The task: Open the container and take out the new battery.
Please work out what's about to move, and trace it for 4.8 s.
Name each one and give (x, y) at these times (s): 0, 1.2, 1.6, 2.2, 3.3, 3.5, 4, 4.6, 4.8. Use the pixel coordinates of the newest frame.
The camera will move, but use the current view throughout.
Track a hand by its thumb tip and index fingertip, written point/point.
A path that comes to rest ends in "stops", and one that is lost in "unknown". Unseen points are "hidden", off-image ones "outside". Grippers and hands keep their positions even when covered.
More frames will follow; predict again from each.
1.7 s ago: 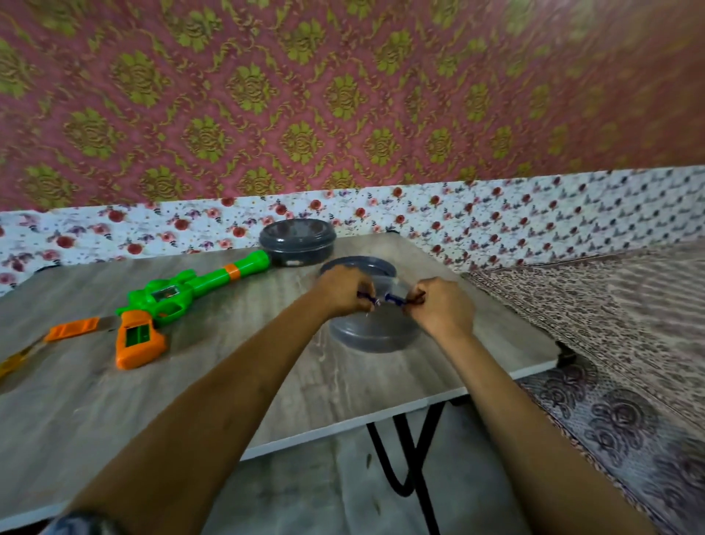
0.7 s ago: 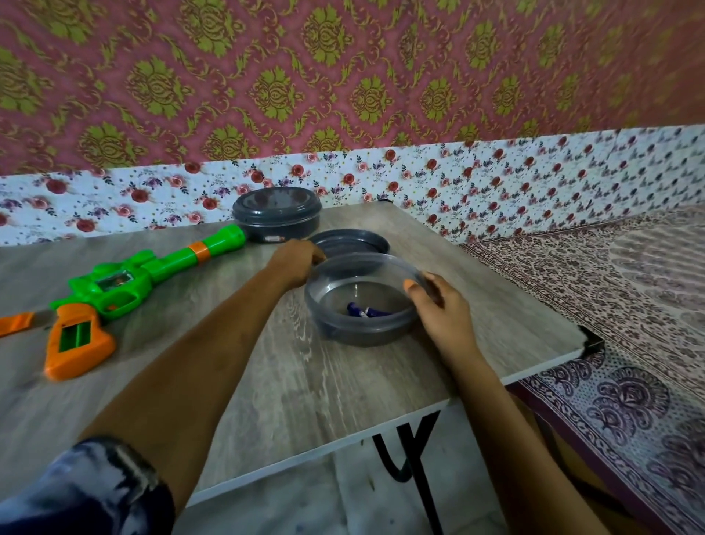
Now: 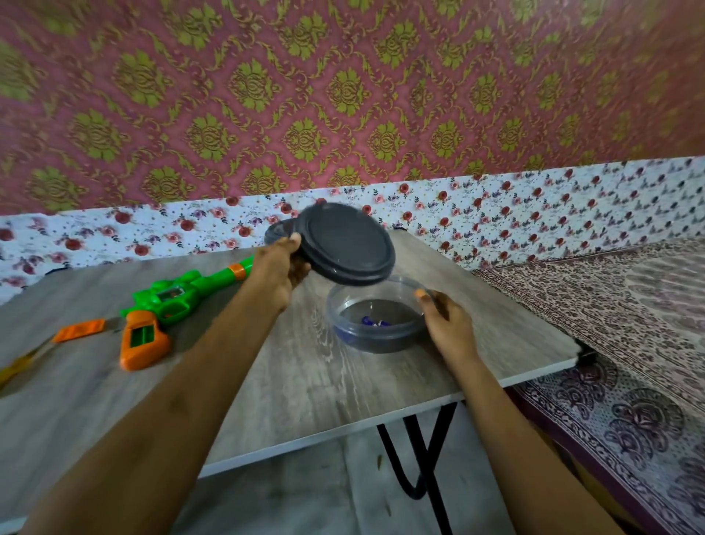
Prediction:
small clear grey container: (378, 318) (381, 332) (382, 334) (375, 336) (378, 253) (378, 247) stops
small dark grey lid: (344, 243) (377, 295) (379, 295) (375, 299) (379, 231) stops
large clear grey container: (275, 237) (275, 237) (275, 237) (275, 237) (275, 237) (275, 237) (305, 245) (289, 232) (287, 229)
large dark grey lid: (281, 227) (281, 227) (281, 227) (281, 227) (281, 227) (281, 227) (306, 227) (293, 212) (293, 207)
left hand: (297, 237)/(302, 240) (343, 282)/(340, 292) (343, 286)/(338, 295) (344, 276)/(338, 273) (363, 255)/(369, 237) (365, 249)/(371, 230) (291, 221)/(280, 216) (278, 212)/(266, 223) (276, 211)/(265, 225)
right hand: (418, 290)/(418, 295) (421, 271)/(414, 304) (422, 281)/(420, 298) (421, 279)/(432, 268) (388, 251)/(390, 237) (389, 245)/(391, 231) (346, 235)/(351, 233) (313, 215)/(334, 227) (316, 211)/(330, 222)

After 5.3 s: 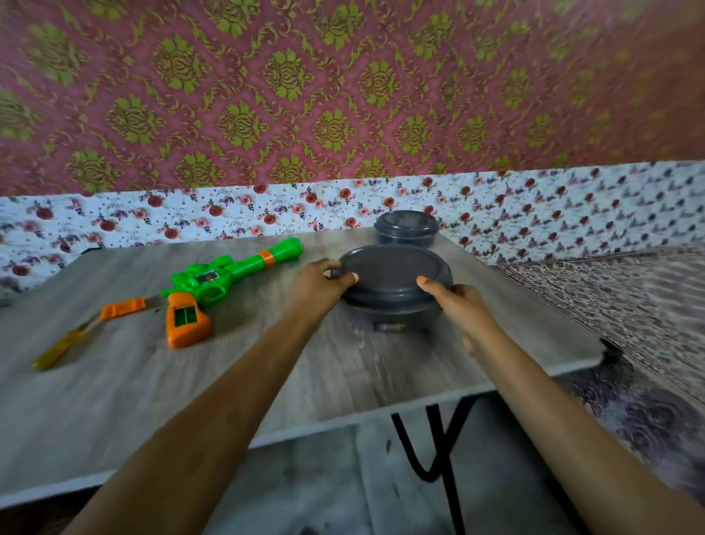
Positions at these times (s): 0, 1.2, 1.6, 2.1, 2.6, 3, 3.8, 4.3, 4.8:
large clear grey container: (392, 313) (417, 344) (422, 341) (418, 322) (416, 321) (418, 319) stops
large dark grey lid: (392, 272) (430, 300) (436, 301) (405, 247) (345, 254) (362, 269) stops
black and copper AA battery: hidden hidden hidden hidden (423, 331) (423, 331) hidden hidden (428, 269)
black and copper AA battery: hidden hidden hidden (402, 298) (402, 298) (402, 298) (395, 297) (406, 301) (442, 290)
left hand: (360, 273)/(352, 271) (396, 338)/(414, 310) (407, 337)/(425, 307) (386, 256)/(387, 240) (318, 251)/(305, 245) (333, 281)/(327, 279) (320, 298)/(321, 294) (320, 298)/(321, 295) (330, 289)/(338, 281)
right hand: (419, 275)/(424, 287) (419, 349)/(500, 299) (428, 349)/(502, 300) (432, 354)/(498, 297) (458, 307)/(482, 285) (444, 298)/(456, 270) (399, 303)/(390, 295) (405, 305)/(403, 300) (428, 279)/(442, 281)

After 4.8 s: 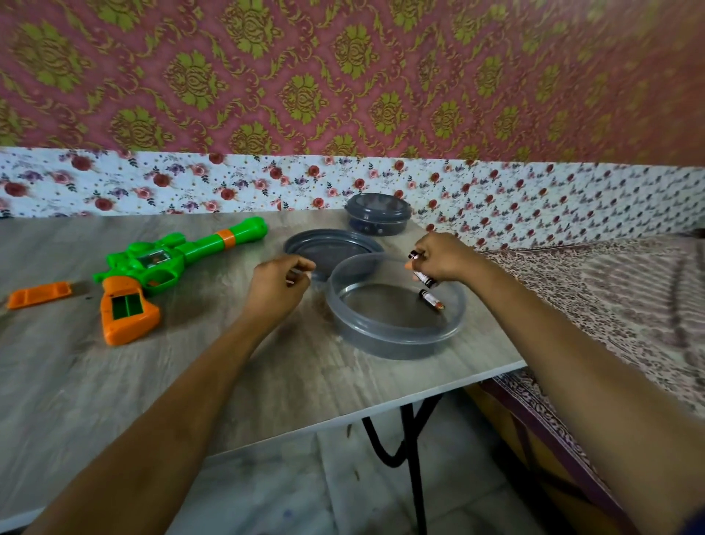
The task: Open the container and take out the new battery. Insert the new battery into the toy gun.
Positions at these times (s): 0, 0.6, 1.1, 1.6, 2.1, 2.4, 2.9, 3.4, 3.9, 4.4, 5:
green and orange toy gun: (156, 263) (156, 263) (156, 263) (156, 263) (156, 263) (156, 263) (160, 259) (182, 238) (172, 238) (170, 238) (179, 235)
black and copper AA battery: (416, 256) (410, 257) (404, 258) (225, 250) (211, 268) (204, 276) (176, 286) (188, 274) (142, 271) (133, 273) (139, 276)
black and copper AA battery: (423, 277) (418, 293) (400, 267) (241, 251) (230, 273) (225, 284) (201, 292) (209, 293) (195, 271) (185, 277) (192, 272)
black and copper AA battery: (432, 300) (417, 288) (403, 277) (244, 250) (228, 279) (220, 293) (193, 298) (206, 307) hidden hidden hidden
left hand: (303, 274)/(311, 265) (303, 287)/(310, 280) (295, 280)/(306, 275) (214, 268)/(208, 255) (202, 285)/(202, 273) (113, 265)/(107, 260) (140, 286)/(120, 302) (165, 276)/(134, 269) (132, 251)/(121, 245) (130, 253)/(121, 244) (144, 252)/(133, 235)
right hand: (407, 265)/(423, 268) (426, 285)/(421, 277) (400, 264)/(398, 254) (222, 251)/(222, 249) (212, 255)/(202, 260) (225, 259)/(216, 264) (190, 272)/(181, 272) (201, 258)/(183, 267) (156, 265)/(160, 273) (157, 276)/(157, 265) (158, 265)/(157, 255)

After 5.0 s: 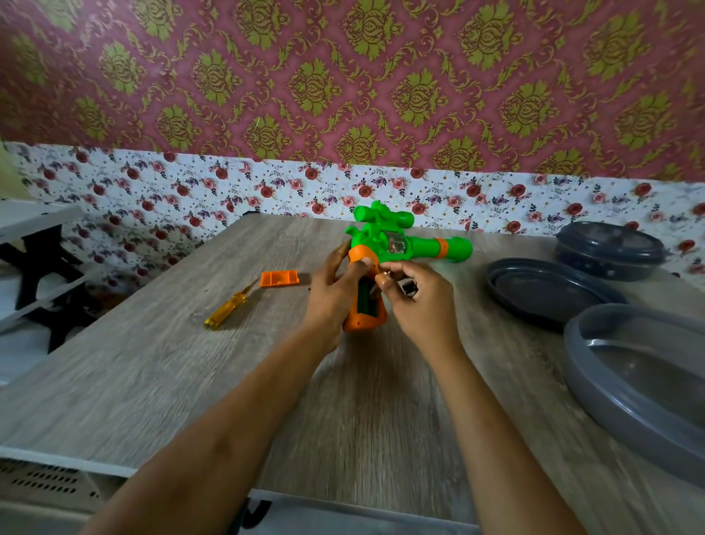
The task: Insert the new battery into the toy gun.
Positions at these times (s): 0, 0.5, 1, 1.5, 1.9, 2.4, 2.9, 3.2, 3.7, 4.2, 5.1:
green and orange toy gun: (388, 245) (394, 247) (380, 244) (376, 243) (373, 244) (372, 236) (374, 238) (375, 240) (371, 242) stops
black and copper AA battery: (381, 285) (374, 297) (365, 298) (361, 300) (361, 297) (361, 294) (362, 294) (364, 295) (360, 295) (362, 294) hidden
black and copper AA battery: (408, 287) (406, 294) (395, 296) (399, 295) (402, 295) (405, 294) (426, 302) (419, 289) (391, 300) (383, 290) (362, 280)
black and copper AA battery: hidden hidden hidden hidden hidden hidden (411, 307) (424, 314) (410, 316) (398, 324) hidden
left hand: (368, 258)/(357, 240) (353, 263)/(359, 246) (341, 252)/(358, 269) (336, 251)/(355, 271) (332, 253)/(350, 273) (336, 245)/(345, 264) (345, 248)/(352, 263) (347, 247)/(353, 262) (345, 248)/(348, 263) (347, 251)/(352, 265) (336, 251)/(348, 266)
right hand: (379, 274)/(379, 263) (375, 285)/(383, 286) (365, 288)/(368, 286) (360, 295)/(359, 282) (349, 302)/(357, 296) (375, 274)/(371, 284) (416, 289)/(408, 278) (417, 266)/(412, 275) (395, 291)/(381, 285) (371, 296)/(372, 285) (367, 283)/(370, 270)

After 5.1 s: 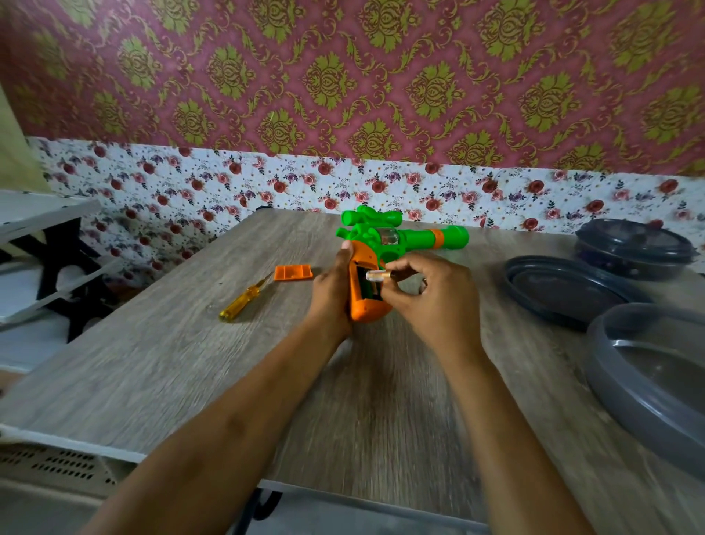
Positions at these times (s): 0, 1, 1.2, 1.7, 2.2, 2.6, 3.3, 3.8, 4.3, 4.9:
green and orange toy gun: (381, 239) (388, 246) (393, 247) (381, 245) (381, 245) (379, 246) (378, 246) (381, 246) (386, 245) (404, 246)
black and copper AA battery: hidden hidden hidden (432, 295) (416, 268) (396, 262) (368, 281) (370, 283) (369, 292) (387, 295)
left hand: (350, 246)/(362, 261) (355, 251)/(364, 264) (362, 254)/(372, 268) (353, 251)/(360, 264) (352, 251)/(353, 268) (349, 250)/(358, 266) (346, 253)/(362, 265) (350, 252)/(361, 270) (357, 253)/(360, 268) (373, 251)/(381, 264)
right hand: (383, 278)/(385, 264) (378, 272)/(387, 269) (373, 280)/(390, 269) (431, 298)/(443, 269) (422, 267)/(422, 266) (404, 255)/(414, 257) (371, 274)/(369, 264) (375, 286)/(375, 280) (370, 304)/(397, 282) (384, 269)/(379, 271)

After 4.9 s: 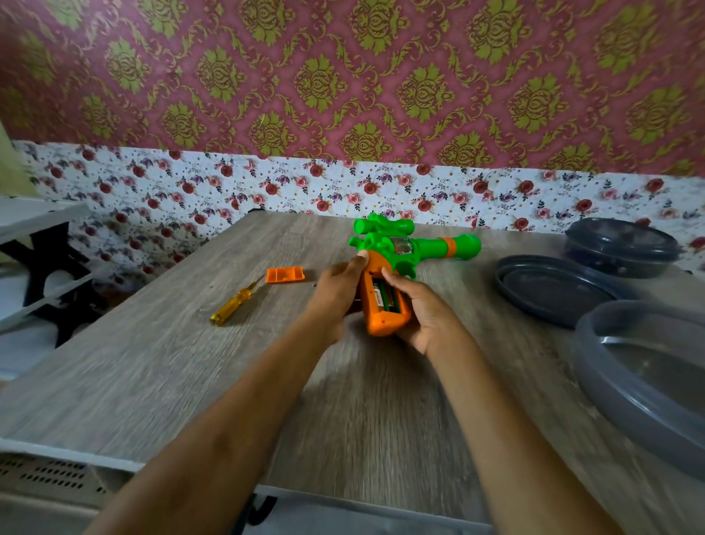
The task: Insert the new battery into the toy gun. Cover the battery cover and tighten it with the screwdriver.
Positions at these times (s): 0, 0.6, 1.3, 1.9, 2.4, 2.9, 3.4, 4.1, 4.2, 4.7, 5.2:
green and orange toy gun: (395, 247) (398, 260) (402, 258) (414, 245) (421, 240) (412, 238) (409, 228) stops
orange battery cover: (285, 275) (291, 275) (337, 248) (363, 289) (366, 291) (376, 299) (384, 299) (382, 295) stops
left hand: (365, 252)/(373, 266) (278, 277)/(286, 264) (339, 238)/(339, 231) (360, 280)/(363, 264) (360, 282)/(359, 268) (370, 294)/(364, 287) (377, 295)/(379, 283) (314, 262)/(313, 251) (308, 272)/(313, 264) (307, 285)/(325, 284) (308, 285)/(319, 289)
right hand: (375, 271)/(371, 273) (376, 277)/(377, 284) (381, 286)/(378, 283) (387, 279)/(379, 265) (390, 278)/(395, 262) (386, 282)/(388, 263) (389, 281)/(388, 257) (383, 291)/(383, 275) stops

